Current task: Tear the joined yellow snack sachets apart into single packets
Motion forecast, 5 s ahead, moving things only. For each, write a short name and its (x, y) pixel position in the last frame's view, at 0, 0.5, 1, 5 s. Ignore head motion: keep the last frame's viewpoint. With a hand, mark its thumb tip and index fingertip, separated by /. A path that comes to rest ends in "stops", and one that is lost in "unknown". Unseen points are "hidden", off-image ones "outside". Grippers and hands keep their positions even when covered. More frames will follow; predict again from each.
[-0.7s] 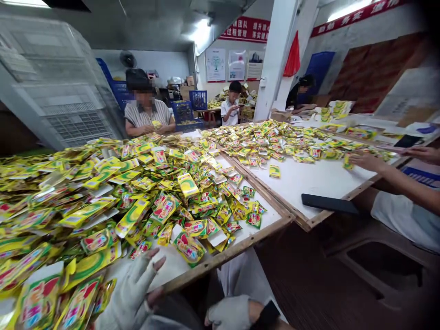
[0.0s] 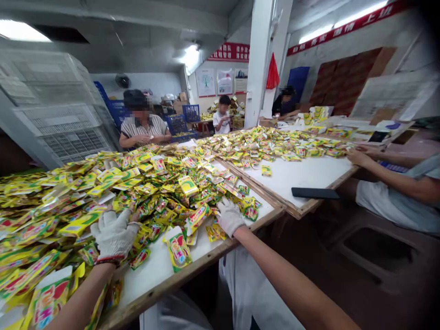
left hand: (142, 219)/(135, 210) (186, 237)/(191, 225) unknown
right hand: (217, 215)/(218, 208) (212, 221)/(211, 214) (215, 217)/(215, 208) (208, 174)/(211, 170)

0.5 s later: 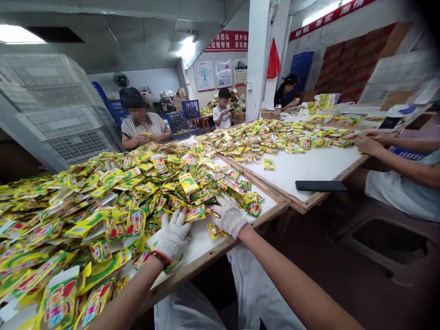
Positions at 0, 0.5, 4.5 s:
right hand: (213, 217)/(212, 210) (215, 214)/(215, 204) (208, 170)/(212, 165)

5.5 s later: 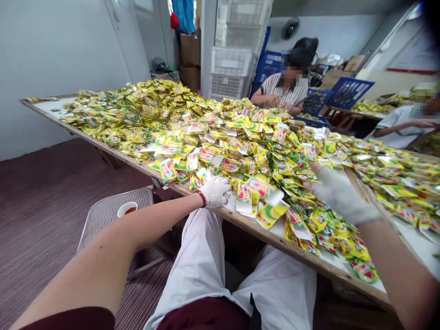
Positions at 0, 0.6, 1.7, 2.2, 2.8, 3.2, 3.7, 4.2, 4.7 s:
small yellow-green snack carton: hidden (236, 192) (248, 273) (299, 250) hidden hidden hidden (268, 208) (276, 211)
bunch of yellow snack sachets: hidden hidden hidden hidden (324, 217) (340, 226) (312, 222) (316, 227) (312, 222)
left hand: (230, 195)/(227, 191) (227, 184)/(231, 172) (270, 254)/(278, 257) (312, 242)/(304, 224) (315, 216)/(312, 216) (329, 209)/(316, 199) (321, 229)/(302, 220) (268, 211)/(282, 199) (271, 216)/(274, 200)
right hand: (304, 181)/(310, 164) (255, 195)/(257, 181) (239, 290)/(238, 273) (314, 263)/(311, 238) (332, 223)/(320, 222) (356, 228)/(341, 224) (322, 224)/(312, 225) (318, 224)/(311, 218) (314, 218)/(311, 223)

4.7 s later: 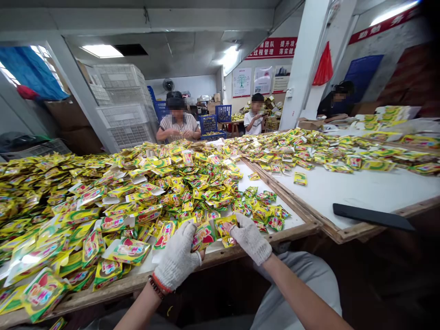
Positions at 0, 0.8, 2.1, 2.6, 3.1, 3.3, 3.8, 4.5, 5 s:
small yellow-green snack carton: (203, 237) (209, 242) (217, 243) (221, 248) (235, 219) (290, 151) hidden hidden hidden
bunch of yellow snack sachets: (226, 225) (228, 231) (229, 235) hidden hidden hidden hidden hidden hidden
bunch of green-yellow snack sachets: hidden hidden hidden hidden hidden hidden (241, 204) (229, 224) (246, 216)
left hand: (200, 246)/(196, 227) (208, 254)/(202, 231) (210, 254)/(207, 230) (213, 257)/(215, 235) (223, 223)/(220, 217) (233, 211)/(230, 215) (225, 215)/(218, 215) (229, 223)/(225, 225) (206, 222)/(215, 218)
right hand: (224, 222)/(228, 226) (228, 225)/(232, 228) (230, 236)/(227, 235) (228, 256)/(229, 262) (246, 217)/(252, 222) (275, 185)/(270, 181) (242, 204)/(244, 204) (231, 223)/(233, 218) (244, 215)/(243, 211)

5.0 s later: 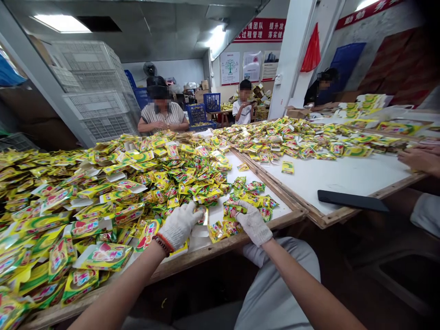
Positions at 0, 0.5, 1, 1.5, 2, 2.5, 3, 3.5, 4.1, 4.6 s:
small yellow-green snack carton: (201, 218) (214, 219) (218, 225) (224, 225) (221, 223) (220, 227) (292, 153) (293, 167) stops
bunch of green-yellow snack sachets: (234, 210) (243, 208) (235, 218) (233, 218) hidden hidden hidden hidden hidden hidden
bunch of green-yellow snack sachets: hidden hidden hidden hidden hidden hidden hidden (231, 200) (242, 210) (227, 213)
left hand: (192, 219)/(203, 213) (211, 225)/(211, 206) (215, 233)/(213, 212) (220, 234)/(217, 217) (214, 231)/(214, 214) (218, 224)/(213, 227) (205, 203)/(207, 196) (225, 220)/(221, 221) (224, 210)/(220, 212) (223, 211)/(215, 204)
right hand: (232, 209)/(231, 204) (245, 201)/(242, 198) (235, 215)/(232, 208) (232, 214)/(230, 212) (229, 216)/(226, 222) (226, 222)/(234, 227) (249, 184)/(245, 184) (231, 201)/(232, 194) (245, 201)/(245, 207) (234, 207)/(231, 202)

